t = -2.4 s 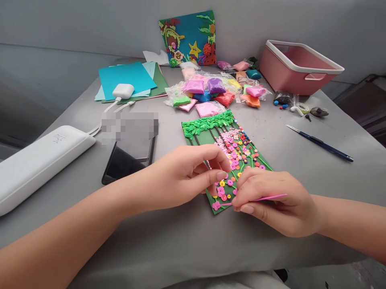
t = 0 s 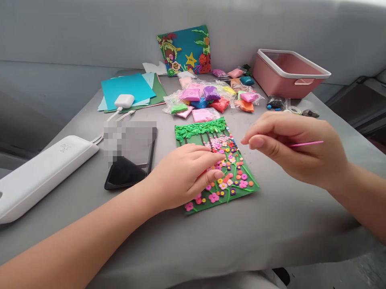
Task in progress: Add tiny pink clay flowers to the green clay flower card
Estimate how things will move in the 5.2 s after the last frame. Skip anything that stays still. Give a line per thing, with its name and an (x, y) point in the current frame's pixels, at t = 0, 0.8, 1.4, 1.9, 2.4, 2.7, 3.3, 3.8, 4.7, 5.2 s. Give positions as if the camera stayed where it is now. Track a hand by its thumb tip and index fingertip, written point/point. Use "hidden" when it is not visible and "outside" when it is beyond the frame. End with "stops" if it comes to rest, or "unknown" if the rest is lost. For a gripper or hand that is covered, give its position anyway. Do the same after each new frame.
pink sculpting tool: (297, 145) (275, 178) (302, 162) (288, 171) (282, 170) (286, 168) (268, 165) (265, 166) (279, 142) (268, 147)
green clay flower card: (218, 165) (205, 169) stops
left hand: (222, 172)/(225, 161) (236, 173)/(229, 159) (238, 181)/(227, 160) (239, 177)/(230, 160) (230, 160)/(230, 159) (223, 153)/(226, 153) (219, 179)/(234, 179) (222, 186)/(237, 186) (225, 178)/(234, 178) (216, 160)/(211, 170)
right hand: (244, 143)/(248, 150) (235, 173)/(230, 173) (349, 145)/(273, 168) (266, 169)/(257, 180) (257, 168)/(252, 179) (262, 160)/(256, 177) (245, 152)/(258, 177) (239, 156)/(256, 178) (262, 122)/(267, 149) (259, 110)/(258, 115)

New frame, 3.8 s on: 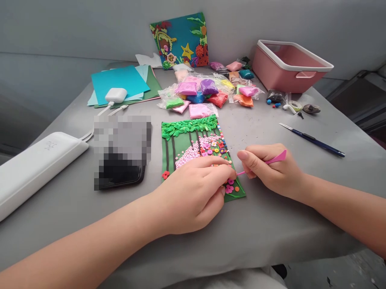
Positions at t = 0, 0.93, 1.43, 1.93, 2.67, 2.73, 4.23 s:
pink sculpting tool: (265, 163) (280, 138) (268, 143) stops
small bag of light pink clay: (202, 111) (202, 111) (202, 111) (198, 105) (211, 86) (214, 79) (199, 126)
left hand: (219, 185)/(236, 184) (222, 177)/(233, 176) (213, 157)/(208, 168) (187, 127)/(190, 124) (187, 123)/(189, 125) (185, 121)/(188, 125) (193, 132)/(192, 130)
right hand: (238, 153)/(256, 176) (263, 115)/(268, 145) (259, 104)/(258, 109) (215, 120)/(200, 115) (218, 90)/(210, 93) (224, 83)/(213, 90) (208, 131)/(211, 131)

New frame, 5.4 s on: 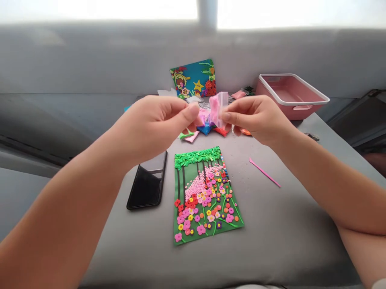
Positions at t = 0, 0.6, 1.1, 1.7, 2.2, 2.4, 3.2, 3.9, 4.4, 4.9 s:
small bag of light pink clay: (215, 109) (209, 130) (203, 134) (205, 135) (210, 131) (210, 127) (197, 120) (198, 134) (194, 137) (193, 135)
left hand: (200, 112)/(197, 128) (214, 137)/(205, 149) (210, 131)/(205, 146) (211, 135)/(206, 142) (205, 128)/(200, 141) (206, 131)/(194, 140) (207, 128)/(203, 126) (211, 126)/(209, 135) (214, 137)/(208, 136) (214, 137)/(212, 131)
right hand: (217, 118)/(220, 123) (205, 149)/(217, 147) (209, 139)/(211, 147) (203, 136)/(215, 140) (207, 127)/(213, 141) (209, 129)/(222, 135) (212, 130)/(214, 132) (212, 136)/(209, 135) (208, 141)/(207, 143) (207, 141)/(206, 141)

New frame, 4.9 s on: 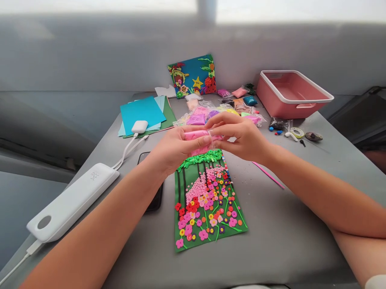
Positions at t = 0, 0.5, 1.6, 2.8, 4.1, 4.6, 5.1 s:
small bag of light pink clay: (198, 140) (203, 138) (202, 135) (200, 125) (197, 161) stops
left hand: (218, 139)/(215, 132) (215, 132)/(204, 126) (209, 125)/(196, 130) (194, 115)/(191, 122) (232, 207)/(228, 201) (227, 192)/(226, 181) (229, 198)/(230, 186)
right hand: (210, 143)/(208, 143) (236, 92)/(231, 93) (210, 128)/(217, 129) (218, 117)/(214, 114) (222, 198)/(219, 204) (235, 179)/(232, 172) (237, 187)/(234, 182)

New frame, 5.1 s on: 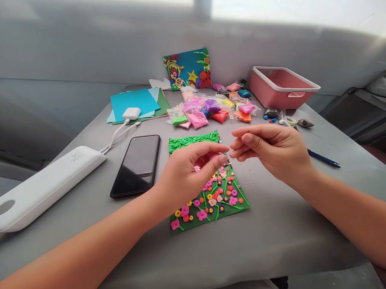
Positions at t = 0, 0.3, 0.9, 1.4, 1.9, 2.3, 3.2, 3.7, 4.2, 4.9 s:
tiny pink clay flower: hidden hidden hidden hidden hidden (230, 162) (215, 140) stops
left hand: (231, 159)/(230, 153) (232, 160)/(231, 156) (231, 163)/(231, 153) (227, 162)/(228, 158) (231, 168)/(233, 171) (227, 170)/(224, 180) (234, 154)/(234, 145) (236, 155)/(230, 146) (240, 165)/(230, 151) (237, 164)/(227, 141)
right hand: (240, 138)/(235, 139) (236, 145)/(239, 149) (237, 146)/(237, 149) (233, 155)/(232, 157) (232, 159)/(223, 157) (229, 165)/(222, 157) (232, 162)/(228, 160) (247, 138)/(242, 145) (234, 150)/(234, 156) (233, 155)/(237, 158)

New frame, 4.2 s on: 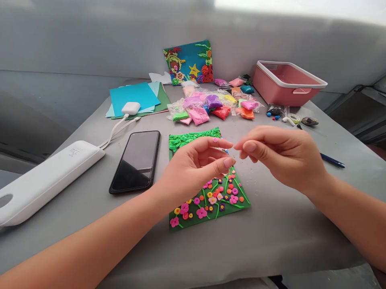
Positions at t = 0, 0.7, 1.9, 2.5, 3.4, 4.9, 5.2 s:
tiny pink clay flower: (215, 140) (215, 137) (231, 149) (233, 156) (213, 133) (217, 144) (217, 144)
left hand: (243, 164)/(232, 150) (240, 163)/(230, 139) (240, 182)/(246, 156) (235, 179)/(244, 161) (241, 159)/(229, 137) (247, 167)/(232, 153) (246, 170)/(232, 153)
right hand: (238, 148)/(237, 155) (235, 153)/(240, 157) (234, 154)/(236, 151) (231, 162)/(237, 154) (240, 163)/(231, 166) (246, 145)/(255, 164) (244, 144)/(243, 154)

